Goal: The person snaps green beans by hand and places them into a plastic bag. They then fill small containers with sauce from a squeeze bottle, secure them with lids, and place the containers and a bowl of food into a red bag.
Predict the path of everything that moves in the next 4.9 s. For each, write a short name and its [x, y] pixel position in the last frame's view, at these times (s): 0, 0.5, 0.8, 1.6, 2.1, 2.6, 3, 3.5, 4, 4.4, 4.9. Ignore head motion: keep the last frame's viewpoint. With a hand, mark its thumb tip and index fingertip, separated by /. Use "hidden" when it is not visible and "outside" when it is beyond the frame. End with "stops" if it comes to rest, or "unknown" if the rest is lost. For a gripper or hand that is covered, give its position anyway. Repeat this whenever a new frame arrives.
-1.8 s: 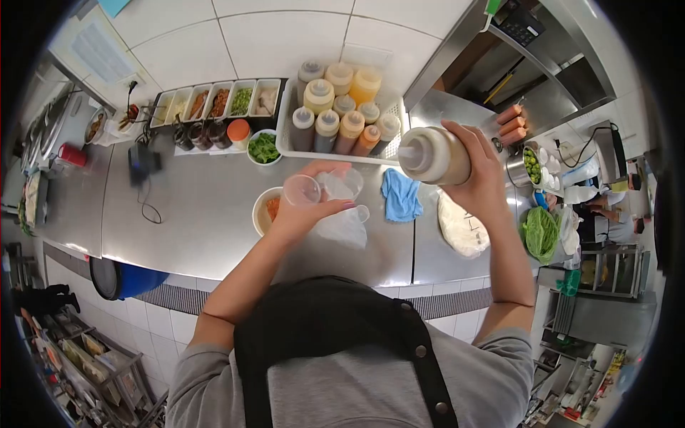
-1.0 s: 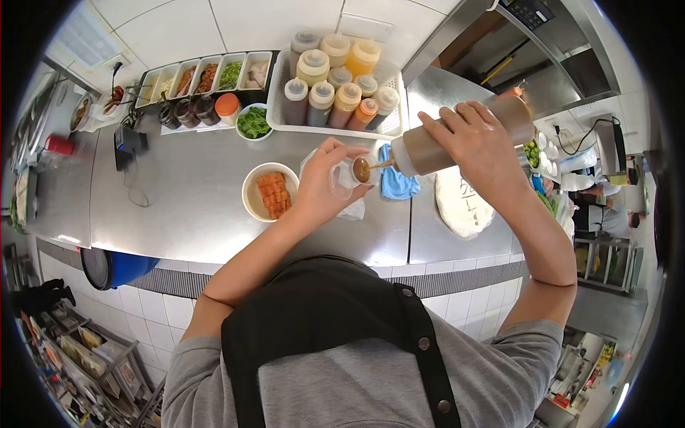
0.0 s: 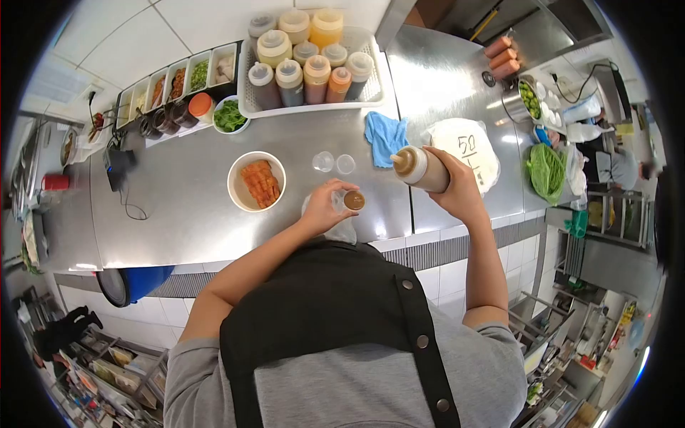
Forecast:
squeeze bottle of brown sauce: [424, 170] [438, 193] [431, 183] [399, 147] [407, 137] [404, 145] [430, 53] [361, 37] stops
small clear sauce cup with hinged lid: [353, 200] [367, 185] stops
small clear sauce cup with hinged lid: [323, 163] [323, 163] [323, 163] [333, 169] [334, 166] [337, 162] [322, 159] [314, 165] [325, 161] stops
left hand: [355, 214]/[356, 191] [361, 199]/[353, 167] [324, 204]/[313, 175] [336, 177]/[327, 160] [340, 175]/[329, 161] [346, 171]/[333, 155] [332, 168]/[319, 153] [321, 173]/[311, 158] [334, 170]/[324, 155] [329, 173]/[323, 155] [328, 158]/[323, 156]
right hand: [431, 187]/[427, 150] [436, 214]/[443, 175] [434, 202]/[436, 166] [397, 155]/[379, 139] [403, 147]/[391, 135] [409, 155]/[392, 136] [411, 71]/[426, 43] [348, 49]/[358, 36] [349, 166]/[345, 141] [333, 171]/[326, 153] [332, 173]/[326, 157]

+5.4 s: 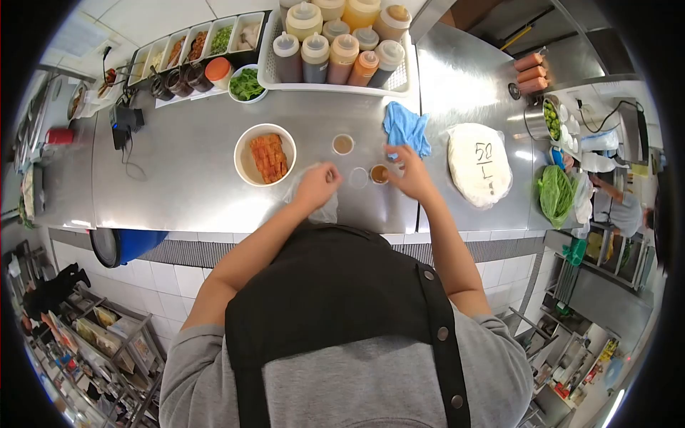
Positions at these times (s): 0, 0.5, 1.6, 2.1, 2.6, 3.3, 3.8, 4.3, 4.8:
small clear sauce cup with hinged lid: [379, 173] [373, 177] [374, 179] [340, 145] [404, 253] [443, 331] [500, 303] [569, 231] [578, 213]
small clear sauce cup with hinged lid: [342, 144] [342, 144] [342, 144] hidden hidden hidden hidden [564, 230] [574, 206]
small clear plastic bag: [320, 203] [320, 203] [320, 203] [276, 203] [240, 203] [493, 230] [526, 219] [586, 226] [595, 209]
white paper bowl of food: [265, 154] [265, 154] [265, 154] [265, 154] [274, 151] [521, 194] [542, 164] [547, 157] [547, 157]
left hand: [340, 179]/[335, 172] [367, 179]/[368, 159] [368, 173]/[363, 169] [275, 204]/[273, 222] [252, 160]/[254, 160] [508, 199]/[504, 202] [539, 181]/[526, 186] [569, 222]/[572, 212] [578, 203]/[577, 201]
right hand: [385, 177]/[387, 146] [373, 189]/[378, 161] [372, 190]/[371, 171] [346, 154]/[345, 136] [377, 214]/[383, 202] [441, 334]/[448, 330] [499, 307]/[505, 301] [568, 235]/[567, 226] [575, 212]/[582, 205]

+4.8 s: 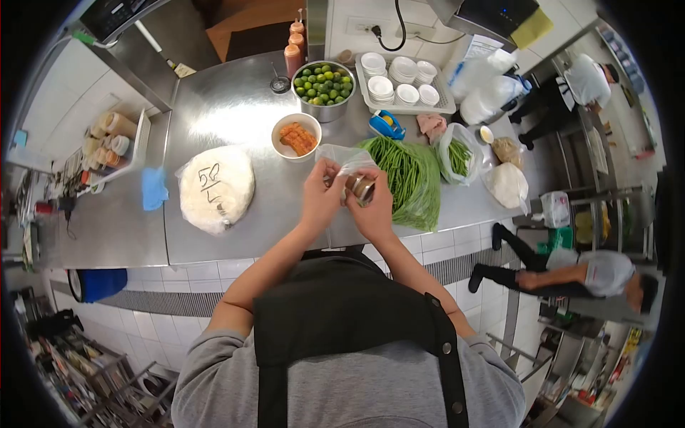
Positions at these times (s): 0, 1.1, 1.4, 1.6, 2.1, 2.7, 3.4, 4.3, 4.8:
small clear plastic bag: [345, 164] [358, 214] [336, 192] [343, 156] [374, 140] [351, 183] [373, 128] [360, 142] [350, 150]
left hand: [344, 173]/[340, 171] [336, 199]/[355, 175] [310, 187]/[325, 170] [306, 163]/[323, 148] [387, 170]/[386, 174] [366, 176]/[362, 191] [376, 127]/[375, 121] [366, 153]/[369, 140] [359, 157]/[356, 145]
right hand: [352, 192]/[363, 172] [331, 212]/[330, 201] [374, 209]/[359, 164] [375, 183]/[387, 122] [404, 133]/[409, 119] [403, 186]/[406, 179] [379, 157]/[380, 153] [375, 148]/[373, 137] [367, 155]/[360, 149]

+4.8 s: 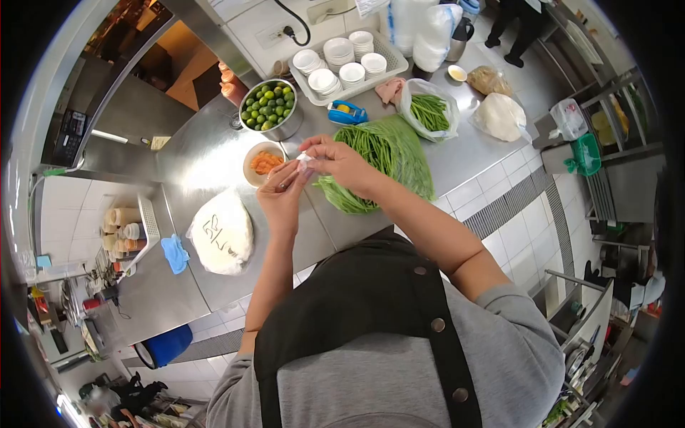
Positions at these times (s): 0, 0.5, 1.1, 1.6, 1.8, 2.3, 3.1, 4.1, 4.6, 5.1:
small clear plastic bag: [303, 163] [282, 176] [263, 198] [298, 191] stops
white plastic basket of lids: hidden hidden hidden hidden hidden hidden [469, 170] [483, 175] stops
large round clear plastic lid: hidden hidden hidden hidden hidden hidden hidden [500, 183] [511, 203] [483, 181]
left hand: [303, 172]/[297, 161] [279, 172]/[283, 175] [235, 206]/[240, 207] [386, 238]/[388, 236] [429, 223]/[436, 210] [455, 205]/[465, 192] [459, 222]/[464, 197] [459, 222]/[467, 198] [506, 214]/[510, 191] [473, 196]/[465, 179]
right hand: [308, 167]/[300, 163] [293, 179]/[294, 170] [285, 204]/[286, 203] [355, 258]/[354, 257] [406, 262]/[405, 262] [459, 163]/[451, 167] [467, 188]/[468, 190] [502, 185]/[501, 184] [515, 207]/[514, 197] [507, 198]/[516, 192]

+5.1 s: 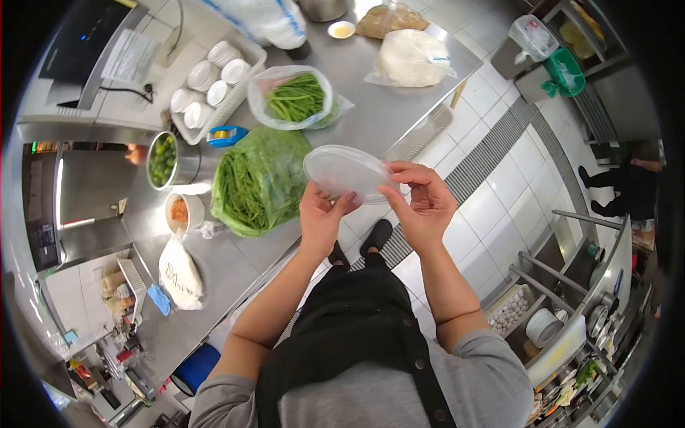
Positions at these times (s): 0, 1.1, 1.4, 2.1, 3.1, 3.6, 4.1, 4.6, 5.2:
large round clear plastic lid: [348, 173] [317, 229] [359, 159] [353, 150] [337, 155] [249, 206] [215, 266] [196, 258] [206, 252]
large round clear plastic lid: hidden hidden hidden hidden [406, 175] [233, 221] [200, 277] hidden hidden
left hand: [351, 193]/[338, 173] [295, 244]/[288, 230] [343, 162]/[341, 151] [338, 144]/[333, 132] [327, 178]/[340, 172] [240, 231]/[253, 225] [209, 280]/[220, 276] [183, 267]/[175, 260] [305, 242]/[308, 220]
right hand: [384, 190]/[395, 176] [413, 195]/[418, 191] [410, 142]/[419, 139] [411, 119]/[412, 122] [406, 207]/[416, 205] [239, 276]/[241, 275] [214, 312]/[212, 307] [312, 278]/[311, 268] [399, 133]/[408, 141]

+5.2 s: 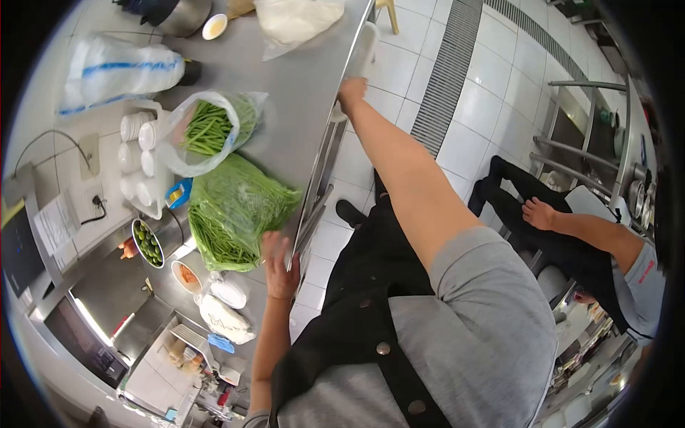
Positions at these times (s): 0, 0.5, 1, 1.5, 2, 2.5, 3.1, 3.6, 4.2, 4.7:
red plastic bag: hidden hidden hidden [335, 180] [331, 182] [341, 184] [351, 211] [359, 234] [245, 336] [221, 317]
left hand: [297, 253]/[285, 237] [293, 246]/[293, 237] [291, 250]/[290, 241] [293, 249]/[291, 239] [293, 244]/[293, 236] [291, 242]/[294, 234] [293, 248]/[295, 233] [294, 252]/[287, 234] [246, 340]/[244, 335] [219, 337]/[218, 338]
right hand: [345, 81]/[359, 82] [335, 154]/[346, 153] [336, 156]/[325, 167] [352, 173]/[356, 170] [341, 177]/[348, 175] [346, 200]/[346, 194] [343, 162]/[341, 167] [354, 245]/[356, 237] [229, 328]/[219, 324] [238, 310]/[237, 310]

